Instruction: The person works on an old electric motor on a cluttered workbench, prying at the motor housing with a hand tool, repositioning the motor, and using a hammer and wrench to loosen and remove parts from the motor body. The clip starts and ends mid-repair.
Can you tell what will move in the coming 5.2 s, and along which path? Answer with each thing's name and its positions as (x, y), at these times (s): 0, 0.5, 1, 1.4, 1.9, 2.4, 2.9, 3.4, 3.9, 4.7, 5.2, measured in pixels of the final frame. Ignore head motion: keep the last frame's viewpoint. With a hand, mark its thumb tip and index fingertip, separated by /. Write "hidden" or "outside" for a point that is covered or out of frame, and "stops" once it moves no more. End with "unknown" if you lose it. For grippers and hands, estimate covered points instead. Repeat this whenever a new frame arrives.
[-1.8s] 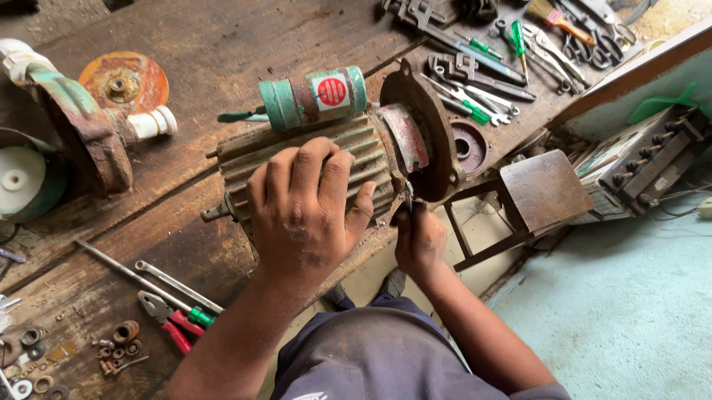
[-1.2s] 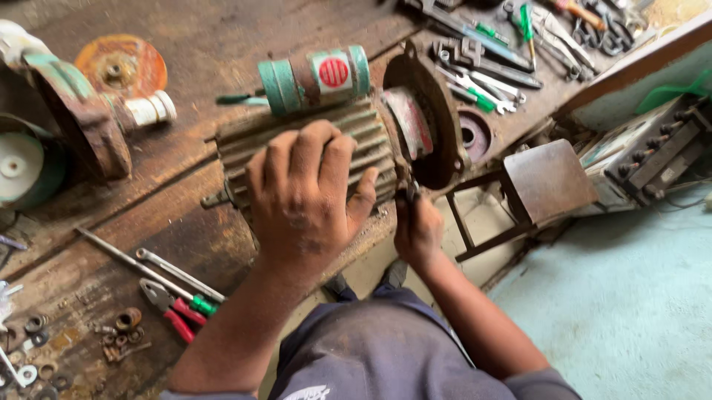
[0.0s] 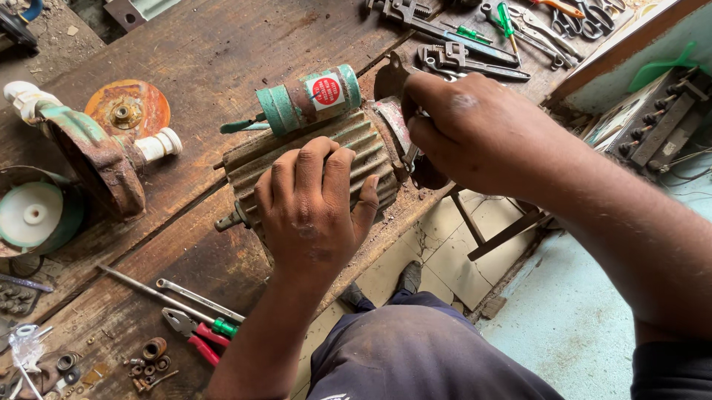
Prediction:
small steel open-ended wrench: (418, 138) (428, 183) (421, 200) (415, 192) (421, 181) (461, 186) (432, 142) (420, 161) (418, 190) (475, 171) (422, 147)
right hand: (410, 124)/(420, 113) (435, 196)/(438, 182) (414, 216)/(423, 203) (418, 211)/(420, 203) (417, 201)/(426, 184) (469, 216)/(470, 187) (431, 120)/(434, 105) (413, 152)/(420, 136) (410, 204)/(415, 187) (484, 175)/(476, 163) (422, 132)/(422, 135)

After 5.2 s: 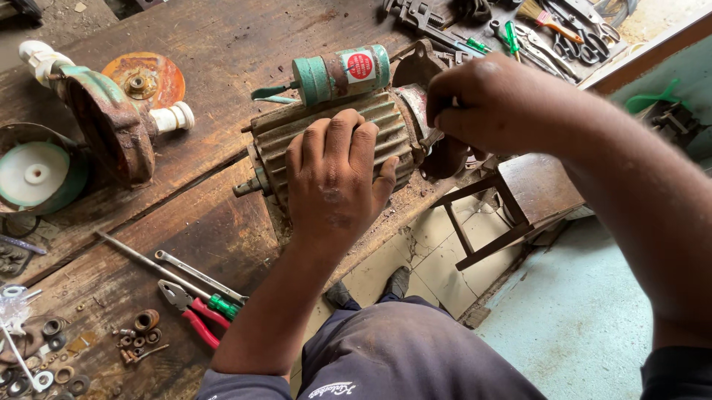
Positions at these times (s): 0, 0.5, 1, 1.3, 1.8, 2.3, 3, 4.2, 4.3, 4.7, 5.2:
small steel open-ended wrench: (437, 133) (439, 178) (418, 175) (414, 171) (420, 171) (455, 204) (509, 160) (445, 160) (442, 176) (421, 187) (480, 164)
left hand: (390, 162)/(368, 125) (391, 162)/(368, 125) (389, 161)/(367, 126) (386, 161)/(366, 125) (415, 161)/(408, 153) (404, 157)/(401, 158) (394, 154)/(382, 136) (418, 177)/(402, 117) (418, 177)/(401, 116) (412, 177)/(400, 116) (411, 180)/(400, 118)
right hand: (439, 119)/(438, 123) (442, 197)/(444, 186) (412, 186)/(417, 183) (405, 182)/(407, 181) (413, 171)/(407, 160) (453, 218)/(449, 208) (515, 166)/(519, 151) (450, 164)/(460, 155) (448, 195)/(453, 188) (410, 205)/(419, 183) (501, 179)/(498, 163)

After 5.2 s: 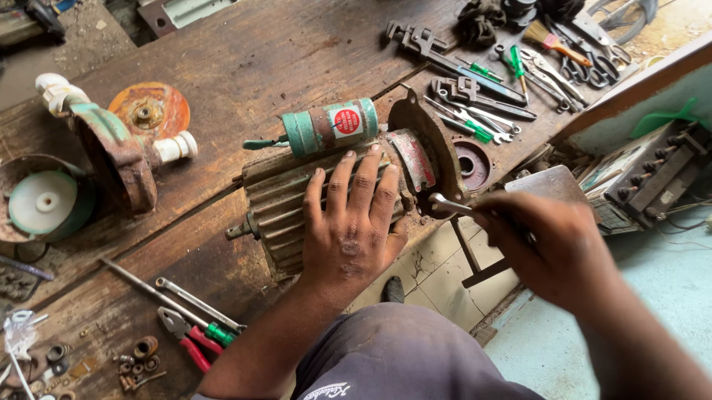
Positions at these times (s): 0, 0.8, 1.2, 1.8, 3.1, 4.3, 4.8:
small steel open-ended wrench: (472, 212) (432, 202) (417, 217) (419, 207) (436, 191) (456, 217) (449, 197)
right hand: (492, 228)/(489, 212) (434, 208)/(448, 199) (409, 220)/(420, 203) (409, 222)/(422, 202) (435, 185)/(439, 185) (458, 228)/(457, 214) (458, 203)/(454, 192)

